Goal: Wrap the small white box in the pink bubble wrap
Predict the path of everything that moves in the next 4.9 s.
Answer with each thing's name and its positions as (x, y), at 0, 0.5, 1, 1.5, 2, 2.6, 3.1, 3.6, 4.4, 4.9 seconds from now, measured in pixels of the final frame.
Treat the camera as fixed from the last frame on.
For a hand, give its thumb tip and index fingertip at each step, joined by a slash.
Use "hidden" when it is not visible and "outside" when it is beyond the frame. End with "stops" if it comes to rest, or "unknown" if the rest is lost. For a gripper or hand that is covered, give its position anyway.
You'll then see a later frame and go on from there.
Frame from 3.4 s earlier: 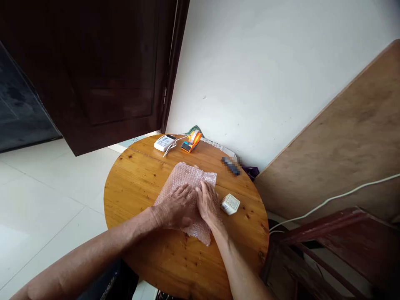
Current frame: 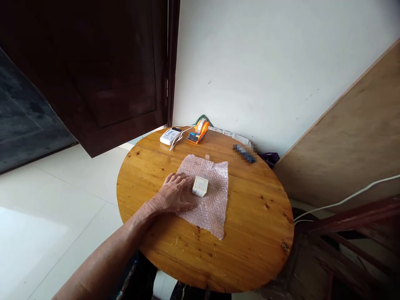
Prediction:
pink bubble wrap sheet: (201, 193) (201, 193) (197, 183) (201, 191) (201, 191) (203, 184) (203, 180) (204, 182) (202, 183) (198, 181)
left hand: (192, 209)/(194, 178) (193, 209)/(194, 178) (184, 206)/(195, 181) (198, 219)/(196, 179) (193, 214)/(191, 184) (190, 196)/(192, 200) (199, 183)/(195, 177) (198, 186)/(196, 185) (196, 185)/(193, 185) (192, 182)/(190, 180)

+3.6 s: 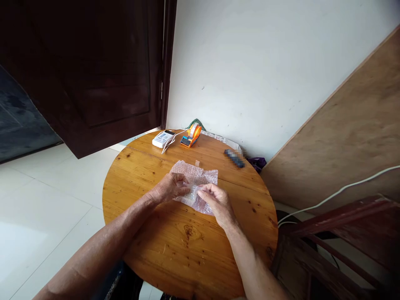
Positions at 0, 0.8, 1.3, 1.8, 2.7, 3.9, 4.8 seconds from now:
left hand: (188, 190)/(187, 189) (187, 189)/(183, 189) (183, 186)/(181, 184) (169, 188)/(164, 182) (187, 192)/(188, 191) (193, 202)/(191, 195) (192, 205)/(193, 183)
right hand: (199, 191)/(200, 194) (203, 187)/(203, 189) (189, 197)/(185, 195) (189, 197)/(182, 195) (190, 199)/(186, 190) (204, 196)/(214, 182) (199, 193)/(197, 184)

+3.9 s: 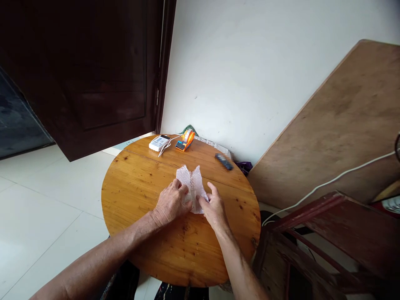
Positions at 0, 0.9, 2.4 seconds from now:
left hand: (189, 200)/(186, 194) (188, 202)/(189, 183) (186, 201)/(194, 196)
right hand: (198, 195)/(207, 182) (194, 191)/(192, 183) (197, 180)/(200, 175)

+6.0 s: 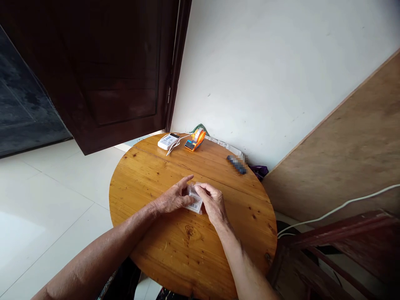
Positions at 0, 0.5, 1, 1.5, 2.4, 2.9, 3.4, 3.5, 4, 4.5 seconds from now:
left hand: (196, 200)/(194, 175) (194, 197)/(192, 175) (191, 195)/(191, 177) (192, 193)/(193, 185) (193, 196)/(195, 189) (193, 195)/(194, 188) (193, 195)/(195, 188) (192, 195)/(195, 186) (192, 196)/(196, 189) (192, 196)/(195, 186)
right hand: (196, 186)/(194, 189) (197, 186)/(194, 187) (199, 186)/(195, 187) (198, 190)/(194, 192) (199, 193)/(195, 196) (200, 196)/(194, 194) (197, 199)/(191, 198) (197, 199)/(191, 198) (203, 195)/(197, 195) (208, 190)/(207, 185)

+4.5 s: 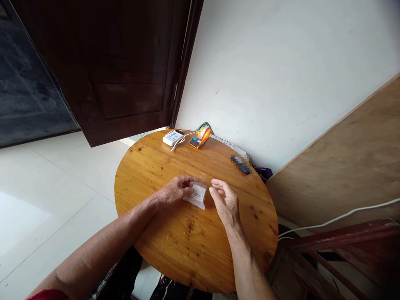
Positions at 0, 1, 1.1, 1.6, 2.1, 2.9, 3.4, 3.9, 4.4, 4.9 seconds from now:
left hand: (195, 192)/(198, 182) (193, 191)/(197, 177) (193, 190)/(196, 176) (191, 186)/(193, 175) (192, 184)/(194, 175) (193, 183)/(192, 174) (192, 186)/(192, 182) (194, 190)/(195, 184) (193, 189)/(196, 183) (193, 189)/(198, 185)
right hand: (211, 187)/(211, 182) (205, 179)/(205, 174) (205, 179)/(204, 175) (203, 181)/(199, 177) (204, 186)/(195, 184) (212, 181)/(205, 175) (209, 179)/(208, 178) (199, 170)/(199, 168) (203, 184)/(197, 178) (203, 196)/(195, 184)

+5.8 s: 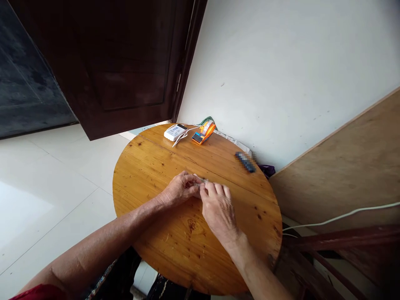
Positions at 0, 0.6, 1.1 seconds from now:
left hand: (199, 188)/(201, 184) (185, 174)/(185, 171) (193, 183)/(193, 181)
right hand: (205, 193)/(199, 186) (220, 195)/(218, 189) (206, 185)/(203, 177)

